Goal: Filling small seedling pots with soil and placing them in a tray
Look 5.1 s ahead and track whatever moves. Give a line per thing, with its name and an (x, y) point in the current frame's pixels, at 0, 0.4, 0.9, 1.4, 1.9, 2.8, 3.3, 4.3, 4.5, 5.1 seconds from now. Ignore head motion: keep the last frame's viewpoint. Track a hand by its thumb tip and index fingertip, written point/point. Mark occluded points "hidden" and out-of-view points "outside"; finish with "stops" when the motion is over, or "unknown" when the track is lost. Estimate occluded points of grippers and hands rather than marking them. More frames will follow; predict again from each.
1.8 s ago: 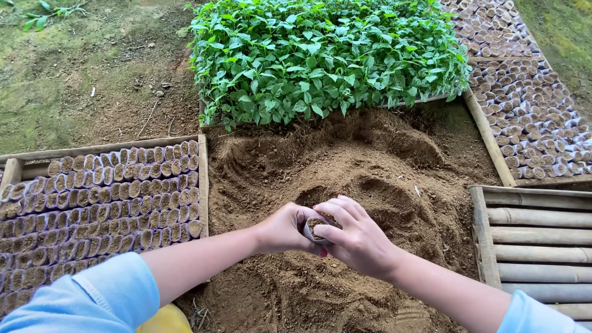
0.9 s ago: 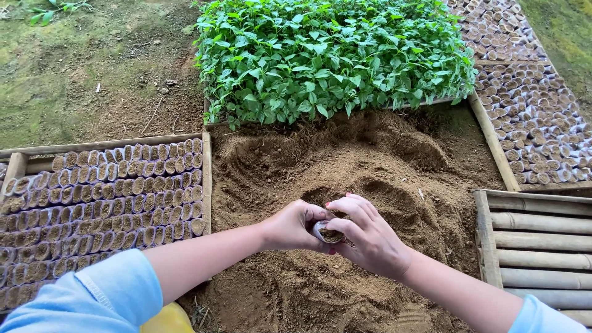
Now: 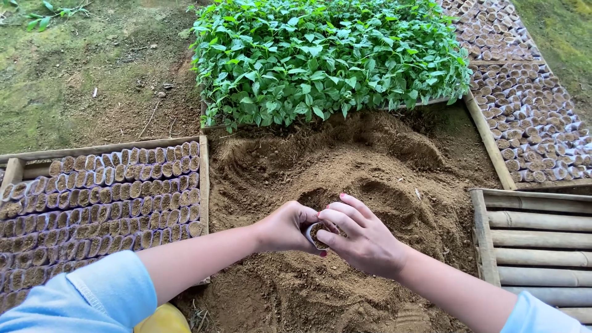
left hand: (324, 256)/(322, 244) (324, 254)/(328, 241) (317, 262)/(323, 239) (318, 252)/(325, 230) (313, 255)/(319, 233) (320, 251)/(322, 233) (321, 252)/(326, 232) (324, 259)/(330, 237) stops
right hand: (327, 238)/(318, 233) (329, 252)/(321, 234) (329, 239)/(322, 241) (324, 258)/(327, 253) (329, 214)/(322, 206) (312, 235)/(314, 204) (311, 235)/(313, 215) (311, 238)/(307, 228) (311, 229)/(306, 227) (313, 227)/(306, 221)

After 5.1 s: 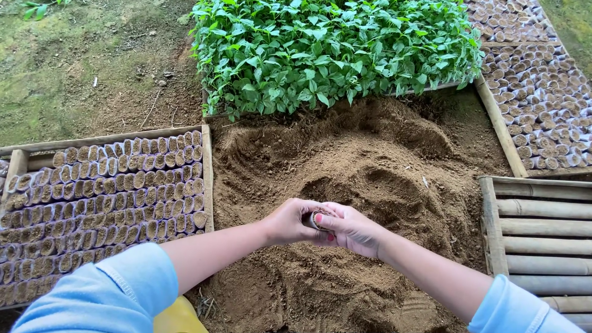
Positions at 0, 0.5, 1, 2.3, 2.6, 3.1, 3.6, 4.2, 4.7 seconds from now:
small soil-filled plastic seedling pot: (317, 220) (313, 222) (316, 218) (302, 220) (300, 222) (294, 226) (295, 224) (294, 222) (288, 219)
left hand: (330, 242)/(334, 224) (326, 241)/(331, 220) (331, 240)/(333, 222) (317, 239)/(325, 227) (311, 243)/(319, 230) (306, 246)/(314, 235) (303, 247)/(310, 232) (312, 240)/(317, 227) (308, 246)/(314, 228)
right hand: (315, 216)/(308, 210) (309, 221)/(304, 210) (310, 209)/(305, 205) (298, 218)/(291, 215) (294, 226)/(288, 219) (288, 223)/(279, 222) (290, 213)/(282, 222) (289, 211)/(284, 222) (286, 212)/(280, 215)

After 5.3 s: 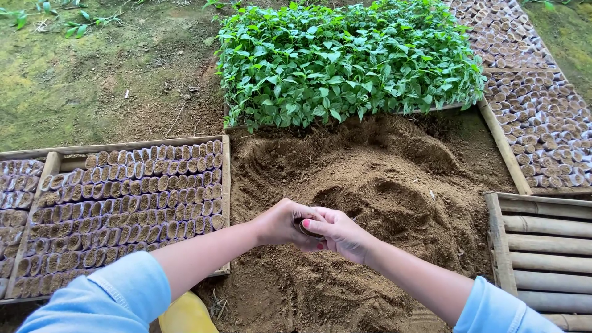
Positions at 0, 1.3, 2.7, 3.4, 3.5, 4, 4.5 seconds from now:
small soil-filled plastic seedling pot: (308, 227) (304, 223) (310, 215) (304, 213) (299, 211) (287, 191) (260, 178)
left hand: (318, 250)/(328, 231) (321, 244)/(329, 229) (328, 231)/(330, 211) (325, 232)/(331, 209) (322, 229)/(327, 206) (298, 210)/(302, 179) (281, 198)/(286, 169)
right hand: (305, 222)/(297, 214) (306, 223)/(299, 213) (314, 214)/(308, 207) (309, 212)/(304, 204) (304, 211)/(299, 203) (290, 169)/(279, 184) (268, 188)/(260, 175)

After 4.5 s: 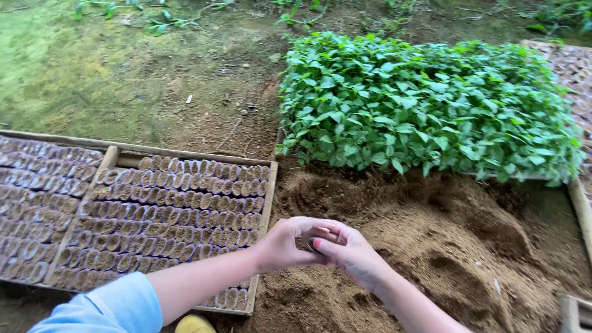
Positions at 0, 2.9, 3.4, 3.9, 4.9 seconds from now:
small soil-filled plastic seedling pot: (314, 243) (140, 161) stops
right hand: (315, 244)/(308, 225) (204, 175)/(192, 175) (302, 250)/(300, 248) (420, 324)/(426, 329) (418, 282)/(415, 277)

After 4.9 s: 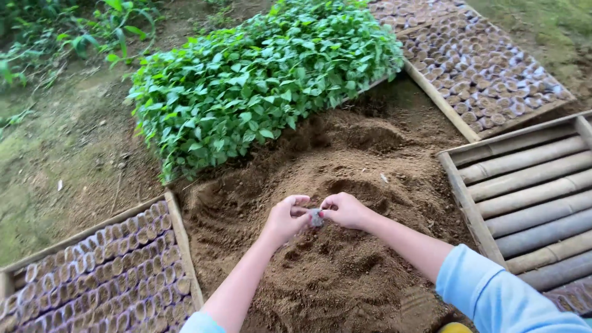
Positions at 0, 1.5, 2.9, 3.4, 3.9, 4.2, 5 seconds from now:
small translucent plastic seedling pot: (315, 217) (296, 203) (304, 221) (297, 221) (286, 221) (284, 220) (289, 222)
left hand: (311, 220)/(308, 197) (289, 206)/(294, 198) (302, 228)/(305, 219) (300, 227)/(302, 221) (290, 226)/(293, 214) (289, 225)/(293, 212) (292, 227)/(296, 215)
right hand: (320, 217)/(320, 214) (309, 209)/(305, 196) (321, 176)/(316, 194) (310, 178)/(311, 209) (305, 191)/(305, 202) (321, 215)/(319, 207) (311, 220)/(307, 210)

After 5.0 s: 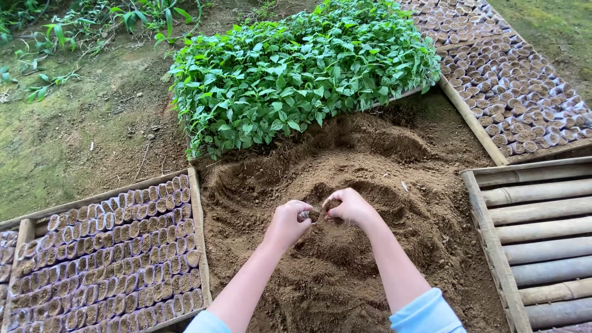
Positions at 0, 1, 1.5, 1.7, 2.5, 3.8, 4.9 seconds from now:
small translucent plastic seedling pot: (304, 216) (296, 206) (299, 208) (306, 209) (304, 215) (304, 223) (302, 223)
left hand: (307, 221)/(313, 210) (300, 212)/(298, 197) (303, 213)/(301, 200) (304, 216)/(302, 203) (307, 229)/(307, 203) (312, 235)/(309, 215) (312, 234)/(309, 221)
right hand: (327, 217)/(324, 207) (306, 204)/(307, 198) (312, 190)/(316, 182) (312, 196)/(315, 193) (307, 222)/(305, 200) (310, 221)/(309, 213) (305, 229)/(312, 221)

